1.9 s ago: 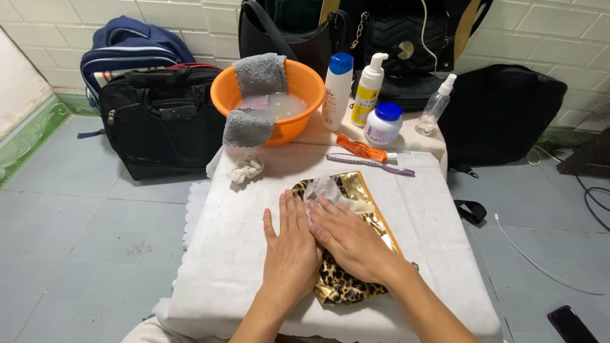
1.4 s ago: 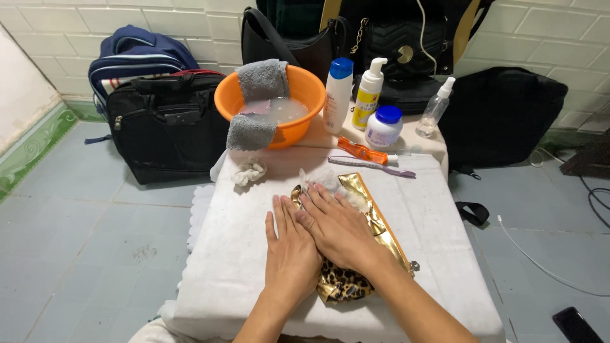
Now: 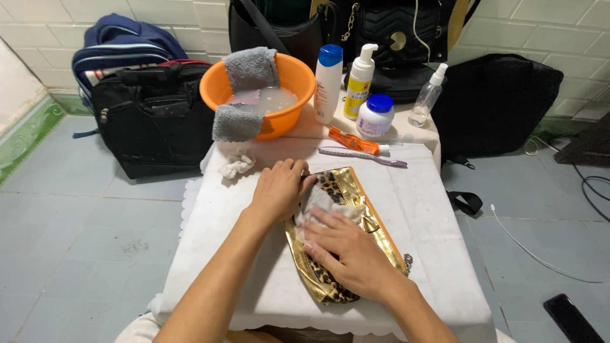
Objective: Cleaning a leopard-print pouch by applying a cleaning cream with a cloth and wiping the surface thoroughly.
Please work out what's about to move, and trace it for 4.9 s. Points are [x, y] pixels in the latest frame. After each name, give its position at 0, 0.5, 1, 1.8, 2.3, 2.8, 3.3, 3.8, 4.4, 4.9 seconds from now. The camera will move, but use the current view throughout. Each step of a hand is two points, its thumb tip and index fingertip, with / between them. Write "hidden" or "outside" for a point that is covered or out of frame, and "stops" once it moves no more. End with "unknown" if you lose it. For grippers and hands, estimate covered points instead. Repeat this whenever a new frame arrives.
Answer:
white wiping cloth: [325, 212] [318, 233] [329, 236] [332, 267] [331, 249] [337, 205] [334, 250] [346, 271] [343, 233] [336, 223]
right hand: [306, 247]/[298, 233] [290, 276]/[293, 244] [293, 290]/[309, 246] [320, 280]/[327, 280] [319, 297]/[316, 277] [300, 244]/[320, 209] [318, 310]/[314, 277] [331, 307]/[342, 295] [322, 270]/[325, 242] [308, 260]/[320, 225]

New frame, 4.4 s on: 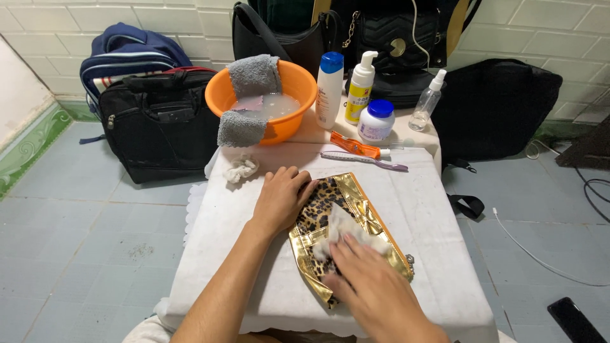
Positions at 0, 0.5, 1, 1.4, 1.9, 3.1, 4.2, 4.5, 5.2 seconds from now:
white wiping cloth: [347, 234] [339, 224] [372, 269] [347, 211] [352, 246] [347, 250] [337, 196] [340, 226] [339, 183]
right hand: [327, 270]/[328, 243] [312, 261]/[324, 227] [351, 320]/[362, 295] [313, 247]/[335, 213] [335, 288]/[341, 257] [330, 286]/[350, 252] [292, 223]/[341, 197] [297, 253]/[340, 229] [297, 213]/[331, 183]

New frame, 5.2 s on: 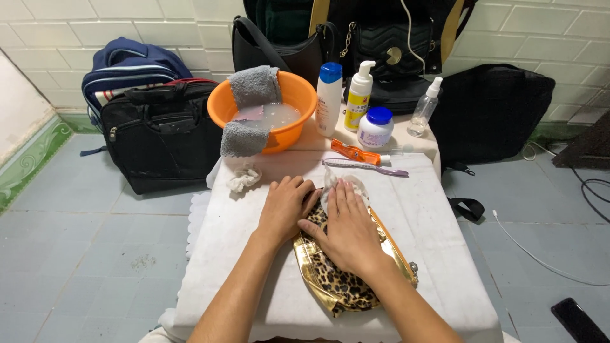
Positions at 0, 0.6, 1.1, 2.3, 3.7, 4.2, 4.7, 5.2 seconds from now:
leopard-print pouch with gold trim: [351, 250] [351, 248] [348, 247] [355, 235] [344, 238] [337, 235] stops
white wiping cloth: [343, 190] [344, 268] [384, 250] [382, 269] [432, 260] [404, 218] [397, 229] [375, 255]
left hand: [318, 193]/[309, 196] [318, 189]/[308, 195] [319, 191]/[309, 197] [317, 189]/[305, 194] [355, 231]/[345, 200] [387, 271]/[334, 217] [386, 285]/[332, 216] [379, 292]/[328, 215]
right hand: [302, 220]/[334, 190] [353, 306]/[335, 287] [349, 284]/[368, 252] [364, 304]/[366, 283] [433, 231]/[424, 228] [381, 236]/[377, 214] [379, 261]/[371, 236] [375, 282]/[356, 274]

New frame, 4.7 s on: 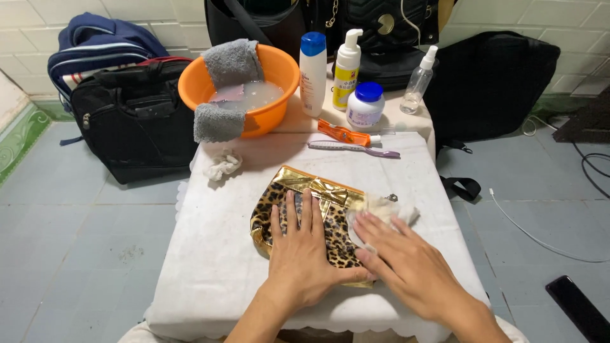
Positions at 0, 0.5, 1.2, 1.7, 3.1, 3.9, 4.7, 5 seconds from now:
white wiping cloth: [380, 216] [356, 245] [378, 239] [361, 240] [348, 229] [341, 234] [345, 243] [363, 239]
left hand: [371, 274]/[314, 203] [365, 281]/[309, 202] [375, 294]/[307, 206] [357, 275]/[312, 204] [341, 275]/[313, 208] [338, 269]/[309, 209] [354, 279]/[309, 208] [373, 284]/[312, 210]
right hand: [361, 252]/[354, 224] [355, 276]/[336, 267] [381, 222]/[369, 227] [338, 276]/[332, 250] [322, 271]/[331, 232] [320, 281]/[330, 241] [324, 295]/[329, 270] [359, 269]/[361, 239]

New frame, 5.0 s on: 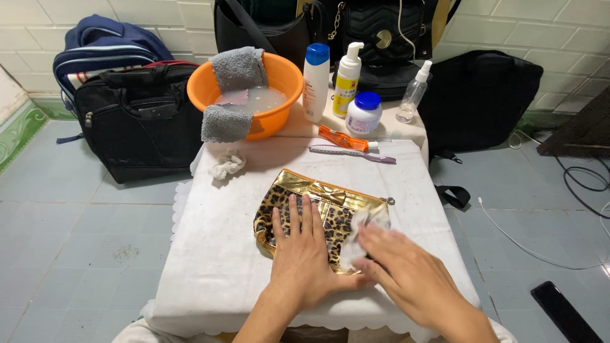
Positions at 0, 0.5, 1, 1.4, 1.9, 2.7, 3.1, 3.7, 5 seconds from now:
white wiping cloth: [363, 236] [346, 245] [415, 234] [388, 210] [369, 248] [361, 244] [341, 242] [349, 225] [363, 251]
left hand: [372, 280]/[314, 209] [364, 284]/[311, 208] [375, 287]/[310, 208] [373, 286]/[309, 207] [364, 285]/[312, 208] [363, 279]/[310, 209] [346, 273]/[311, 209] [366, 281]/[311, 210] [366, 283]/[310, 213]
right hand: [360, 263]/[361, 237] [330, 301]/[332, 267] [437, 222]/[421, 220] [381, 229]/[379, 238] [385, 278]/[359, 255] [370, 271]/[349, 246] [344, 272]/[331, 241] [350, 249]/[334, 226] [370, 265]/[362, 266]

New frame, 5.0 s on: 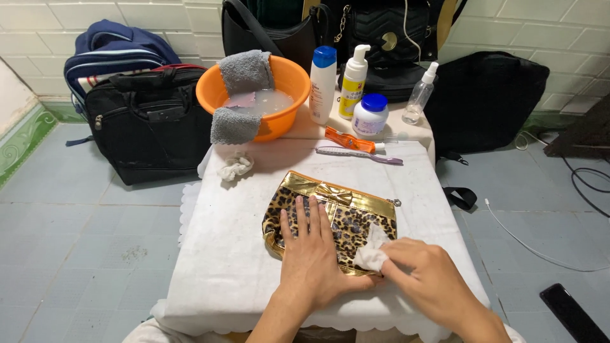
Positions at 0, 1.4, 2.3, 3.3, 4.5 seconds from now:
white wiping cloth: [374, 250] [380, 251] [394, 262] [322, 286] [284, 215]
left hand: [376, 282]/[321, 212] [387, 276]/[383, 277] [395, 284]/[377, 274] [271, 250]/[273, 232] [269, 257]/[271, 241]
right hand: [381, 264]/[373, 264] [389, 253]/[381, 243] [400, 273]/[392, 264] [330, 322]/[315, 273] [286, 236]/[283, 206]

